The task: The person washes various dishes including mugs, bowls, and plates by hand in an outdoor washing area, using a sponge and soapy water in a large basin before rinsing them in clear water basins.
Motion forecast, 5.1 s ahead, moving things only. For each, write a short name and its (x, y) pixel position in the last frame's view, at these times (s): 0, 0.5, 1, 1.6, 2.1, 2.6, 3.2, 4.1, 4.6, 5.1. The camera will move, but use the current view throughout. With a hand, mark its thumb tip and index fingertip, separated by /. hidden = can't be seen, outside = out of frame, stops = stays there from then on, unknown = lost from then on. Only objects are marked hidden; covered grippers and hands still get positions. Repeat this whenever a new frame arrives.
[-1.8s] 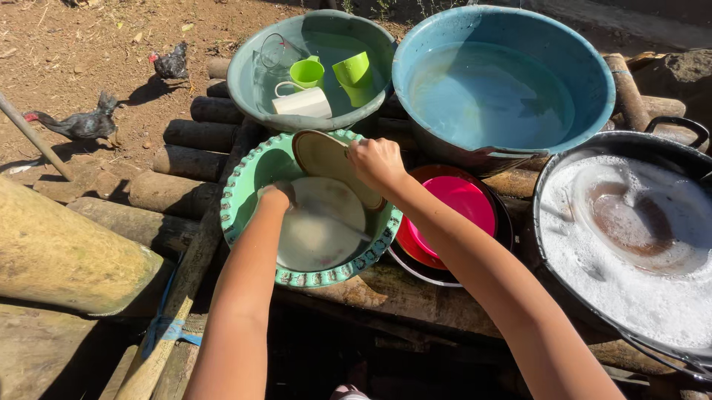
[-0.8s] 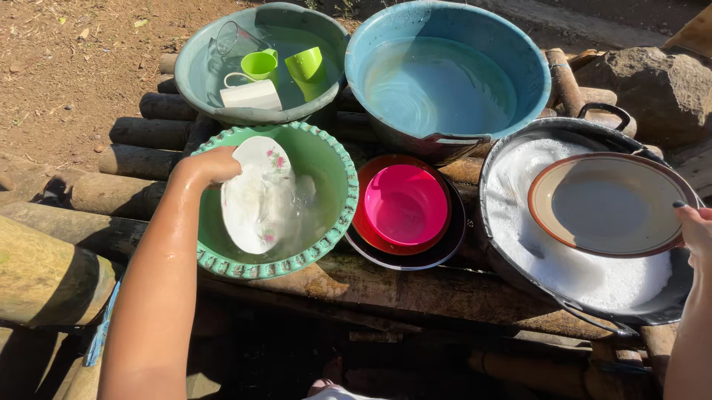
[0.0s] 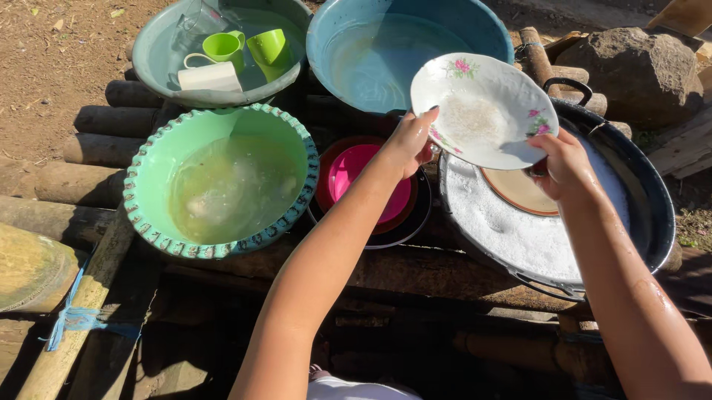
white floral plate: (484, 111) (590, 187) (557, 179) stops
bunch of metal spoons: hidden hidden hidden hidden (296, 117) (434, 161) (608, 216) stops
pink plastic bowl: (365, 181) (365, 181) (365, 181) (365, 181) (365, 181) (365, 181) (427, 140) (511, 138) (501, 138) (452, 148)
stack of amber plates: (358, 194) (358, 194) (358, 194) (358, 194) (358, 194) (358, 194) (389, 195) (391, 184) (391, 183) (361, 172)
left hand: (426, 105)/(430, 102) (243, 199)/(238, 208) (290, 203)/(283, 192) (277, 198)/(278, 205) (328, 143)/(327, 152) (535, 177)/(530, 179) (362, 196)/(349, 182) (358, 195)/(339, 189) (355, 194)/(354, 190) (333, 144)/(324, 130)
right hand: (535, 138)/(526, 127) (629, 213)/(625, 211) (619, 211)/(675, 199) (536, 165)/(572, 128) (465, 196)/(462, 186) (372, 238)/(372, 225) (437, 162)/(424, 149) (522, 174)/(510, 156) (518, 172)/(505, 151) (467, 168)/(455, 150)

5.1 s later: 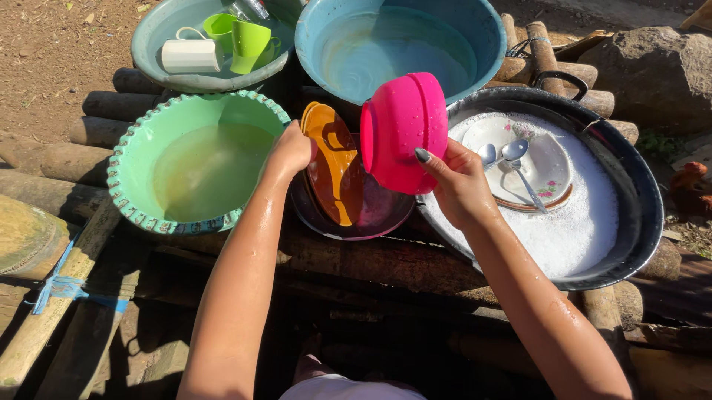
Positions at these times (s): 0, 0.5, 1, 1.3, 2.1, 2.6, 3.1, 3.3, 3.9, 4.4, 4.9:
pink plastic bowl: (405, 133) (383, 178) (366, 183) stops
stack of amber plates: (333, 164) (268, 118) (434, 117) (532, 178) (521, 169) (530, 168) stops
green basin with scalloped rim: (202, 162) (202, 162) (202, 162) (202, 162) (202, 162) (218, 173) (215, 177) (207, 171) (213, 159) (229, 129) (140, 157)
left hand: (307, 138)/(300, 125) (220, 90)/(224, 81) (366, 106)/(372, 100) (463, 149)/(471, 159) (383, 134)/(374, 114) (151, 196)/(143, 197) (142, 156)/(142, 137) (148, 127)/(139, 104) (218, 96)/(158, 63) (305, 85)/(250, 33) (79, 155)/(71, 114)
right hand: (423, 154)/(413, 137) (362, 198)/(375, 197) (490, 169)/(494, 149) (588, 206)/(591, 189) (552, 168)/(588, 138) (291, 175)/(315, 162) (315, 193)/(317, 190) (311, 196)/(311, 193) (305, 186)/(290, 185) (288, 182)/(267, 182) (296, 204)/(292, 208)

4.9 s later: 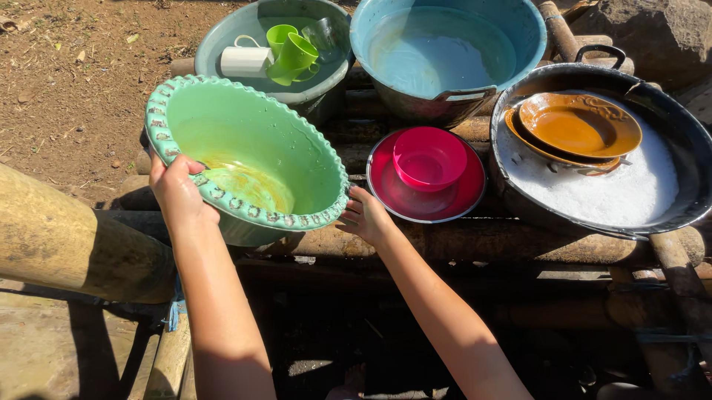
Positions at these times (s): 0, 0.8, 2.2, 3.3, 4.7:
pink plastic bowl: (429, 159) (421, 159) (441, 139) (457, 189) (457, 189)
green basin with scalloped rim: (247, 159) (280, 183) (291, 192) (312, 195) outside
shallow dark metal dish with silver rim: (426, 176) (432, 178) (454, 196) (457, 203) (457, 203)
left hand: (197, 163)/(182, 126) (214, 212)/(176, 209) (447, 177)/(440, 182) (350, 186)/(346, 155) outside
right hand: (359, 191)/(351, 195) (460, 205)/(467, 197) (480, 233)/(507, 208) (390, 196)/(406, 172) outside

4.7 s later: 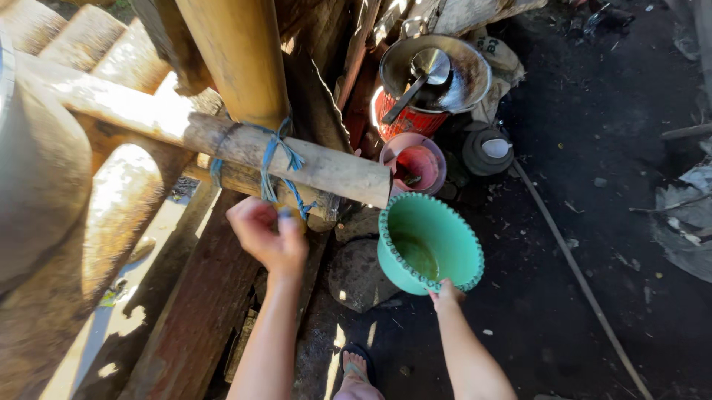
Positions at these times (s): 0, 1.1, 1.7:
green basin with scalloped rim: (429, 244) (357, 274) (357, 274)
left hand: (285, 210)/(268, 205) (266, 263)/(237, 241) outside
right hand: (443, 275)/(448, 279) (354, 255)/(365, 242) (50, 157)/(2, 74)

